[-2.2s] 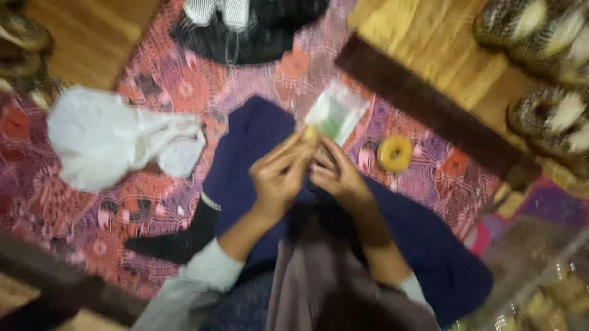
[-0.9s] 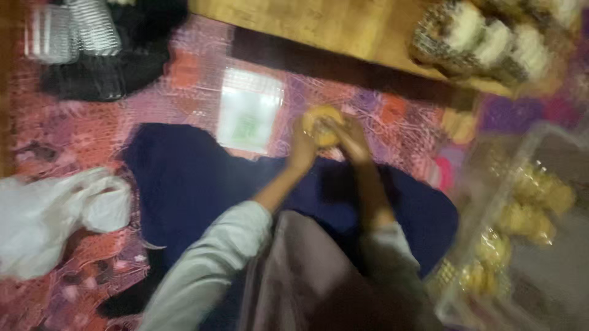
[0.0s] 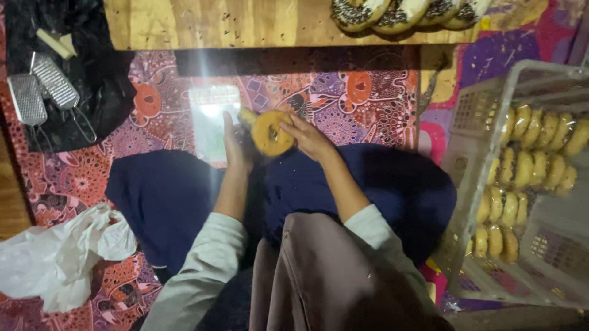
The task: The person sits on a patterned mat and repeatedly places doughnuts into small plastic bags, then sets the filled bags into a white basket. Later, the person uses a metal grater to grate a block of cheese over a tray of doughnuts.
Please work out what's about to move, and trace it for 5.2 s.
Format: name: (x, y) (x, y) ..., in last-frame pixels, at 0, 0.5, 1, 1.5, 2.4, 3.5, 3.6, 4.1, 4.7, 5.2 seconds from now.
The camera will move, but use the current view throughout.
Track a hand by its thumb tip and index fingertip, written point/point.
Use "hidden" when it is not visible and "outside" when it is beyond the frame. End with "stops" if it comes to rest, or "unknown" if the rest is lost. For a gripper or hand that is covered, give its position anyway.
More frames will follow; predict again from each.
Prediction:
yellow doughnut in clear bag: (272, 133) (283, 110) hidden hidden hidden hidden hidden hidden hidden hidden
yellow doughnut in clear bag: (248, 118) (276, 81) hidden hidden hidden hidden hidden hidden hidden hidden
chocolate and cheese doughnut: (359, 11) (359, 11) (359, 11) (359, 11) (359, 11) (252, 59) (251, 64) (239, 53) (168, 147) (147, 219)
small clear bag with green logo: hidden hidden hidden (239, 131) (260, 79) (233, 71) (230, 67) (225, 51) (158, 150) (141, 220)
left hand: (238, 119)/(250, 121) (245, 88)/(272, 77) (195, 98)/(194, 95) (232, 131)/(232, 110) (237, 56)/(230, 42) (197, 68)/(230, 48) (178, 61)/(225, 44) (239, 109)/(223, 90) (158, 177)/(152, 170) (121, 205)/(125, 195)
right hand: (282, 126)/(279, 115) (289, 112)/(297, 73) (349, 152)/(366, 136) (275, 125)/(287, 92) (258, 92)/(247, 77) (232, 81)/(257, 36) (230, 87)/(253, 43) (231, 90)/(247, 41) (193, 158)/(184, 143) (110, 221)/(95, 214)

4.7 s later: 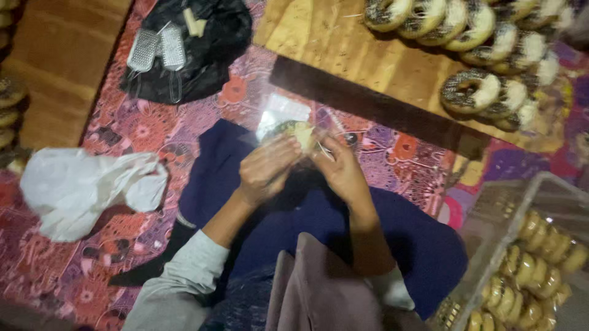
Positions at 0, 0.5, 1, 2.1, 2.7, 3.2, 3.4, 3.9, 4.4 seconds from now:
chocolate and cheese doughnut: (293, 138) (242, 188) (245, 168) (350, 163) (345, 164) stops
chocolate and cheese doughnut: (388, 10) (388, 10) (388, 10) (388, 10) (388, 10) (388, 10) (388, 10) (390, 10) (343, 60)
small clear bag with green logo: (291, 136) (244, 186) (247, 168) (350, 164) (345, 164) stops
small clear bag with green logo: hidden hidden hidden (333, 134) (344, 109) (353, 104) (358, 85) (334, 54) (327, 48)
left hand: (291, 157)/(295, 149) (235, 167)/(238, 160) (229, 170)/(217, 156) (337, 109)/(333, 100) (333, 94)/(334, 85) (342, 101)/(343, 95) (360, 110)/(364, 103) (316, 34)/(311, 14) (314, 39)/(318, 22)
right hand: (312, 154)/(308, 139) (239, 174)/(233, 164) (269, 182)/(264, 161) (368, 154)/(367, 153) (371, 114)/(369, 102) (373, 111)/(374, 102) (363, 97)/(374, 64) (379, 44)/outside (334, 89)/(365, 55)

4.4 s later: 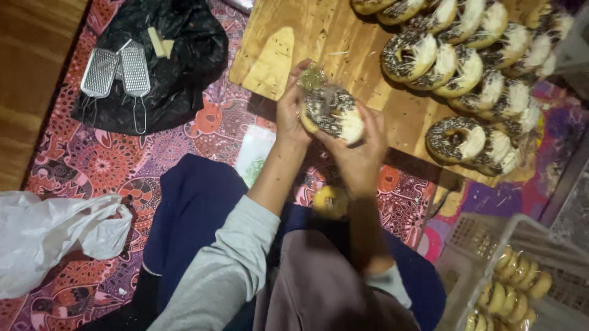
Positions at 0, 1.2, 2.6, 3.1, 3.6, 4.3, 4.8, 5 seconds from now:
chocolate and cheese doughnut: (333, 115) (348, 153) (281, 172) (213, 243) (224, 242) (229, 234) (233, 231) (229, 228)
small clear bag with green logo: (315, 90) (321, 126) (281, 171) (217, 235) (226, 235) (231, 232) (234, 229) (230, 226)
left hand: (300, 82)/(305, 63) (276, 90)/(295, 67) (297, 219)/(298, 195) (195, 215)/(193, 203) (210, 229)/(215, 224) (211, 226)/(213, 217) (217, 218)/(222, 214) (198, 230)/(201, 235)
right hand: (324, 139)/(356, 108) (339, 167)/(364, 137) (296, 192)/(300, 155) (216, 230)/(216, 223) (257, 189)/(250, 168) (258, 233)/(259, 201) (252, 209)/(243, 207) (260, 213)/(261, 218)

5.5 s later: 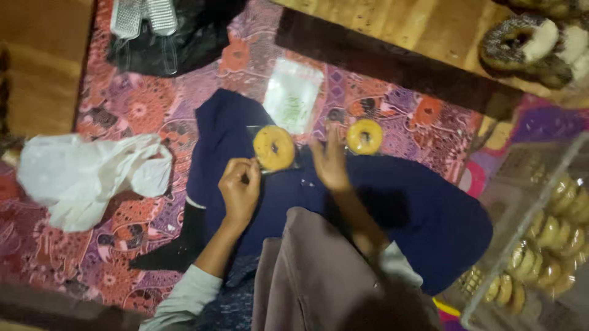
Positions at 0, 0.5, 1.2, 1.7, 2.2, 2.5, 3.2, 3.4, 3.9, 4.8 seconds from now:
chocolate and cheese doughnut: (364, 137) (484, 200) outside hidden hidden hidden hidden hidden hidden hidden
chocolate and cheese doughnut: (274, 148) (376, 131) outside hidden hidden hidden hidden hidden hidden hidden
chocolate and cheese doughnut: outside outside outside outside outside outside (484, 62) (436, 38) (382, 35) (201, 157)
small clear bag with green logo: (364, 137) (484, 200) outside hidden hidden hidden hidden hidden hidden hidden
small clear bag with green logo: (274, 148) (376, 131) outside hidden hidden hidden hidden hidden hidden hidden
small clear bag with green logo: hidden hidden hidden (446, 127) (432, 75) (472, 82) (402, 25) (429, 13) (379, 36) (194, 152)
left hand: (256, 157)/(254, 170) (374, 126)/(359, 121) (298, 79)/(298, 78) (397, 124)/(408, 118) (410, 60)/(418, 37) (440, 91)/(419, 39) (362, 10)/(386, 5) (392, 12)/outside (378, 123)/(388, 85) (203, 136)/(207, 127)
right hand: (311, 136)/(328, 120) (384, 122)/(400, 113) outside (502, 167)/(521, 152) (456, 93)/(460, 83) (442, 91)/(463, 57) (452, 83)/(504, 45) (420, 66)/(476, 23) (394, 60)/(398, 30) (255, 148)/(254, 122)

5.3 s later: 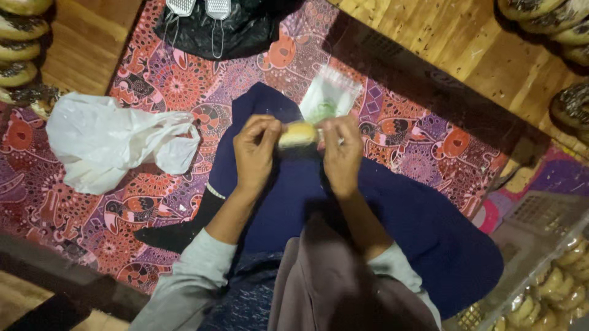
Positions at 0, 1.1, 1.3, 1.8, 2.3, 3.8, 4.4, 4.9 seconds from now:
chocolate and cheese doughnut: (297, 136) (397, 136) stops
chocolate and cheese doughnut: (529, 6) (529, 6) (529, 6) (529, 6) (500, 47) (278, 151) (300, 138) (284, 155)
small clear bag with green logo: (297, 136) (397, 136) stops
small clear bag with green logo: hidden (365, 81) (396, 53) (430, 35) (408, 9) (276, 147) (302, 127) (284, 153)
left hand: (277, 125)/(281, 130) (364, 83)/(362, 50) (376, 56)/(378, 32) (427, 6)/(422, 1) outside (272, 131)/(274, 124) (288, 132)/(292, 124) (252, 115)/(264, 107)
right hand: (330, 123)/(323, 126) (372, 87)/(374, 79) (398, 91)/(413, 70) (446, 55)/(450, 49) (472, 76)/(507, 35) (286, 128)/(277, 111) (309, 119)/(310, 102) (299, 144)/(291, 130)

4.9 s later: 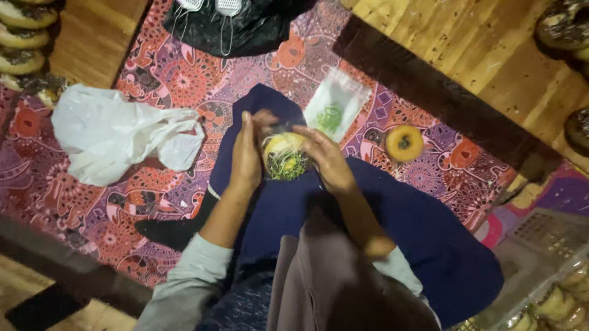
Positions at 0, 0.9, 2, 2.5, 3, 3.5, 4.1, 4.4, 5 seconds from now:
chocolate and cheese doughnut: (285, 155) (292, 120) (412, 133) (412, 133) (412, 133) (412, 133) (412, 133) hidden hidden
chocolate and cheese doughnut: (566, 25) (566, 25) (566, 25) (566, 25) (568, 5) (484, 54) (447, 61) (448, 79) (440, 47)
small clear bag with green logo: (285, 154) (291, 120) (412, 133) (412, 133) (412, 133) (412, 133) (412, 133) hidden hidden
small clear bag with green logo: hidden hidden (351, 96) (422, 102) (443, 32) (428, 19) (418, 16) (422, 46) (435, 40)
left hand: (253, 112)/(265, 105) (279, 125)/(270, 143) (349, 105)/(353, 99) (427, 90)/(440, 78) (443, 7)/(440, 6) outside outside/(423, 4) (395, 15)/(396, 23) (453, 90)/(427, 69)
right hand: (301, 143)/(293, 129) (312, 144)/(317, 139) (378, 89)/(407, 77) (439, 90)/(437, 70) (529, 42)/outside (465, 83)/(511, 48) (422, 87)/(480, 53) (419, 99)/(480, 63) (415, 69)/(472, 39)

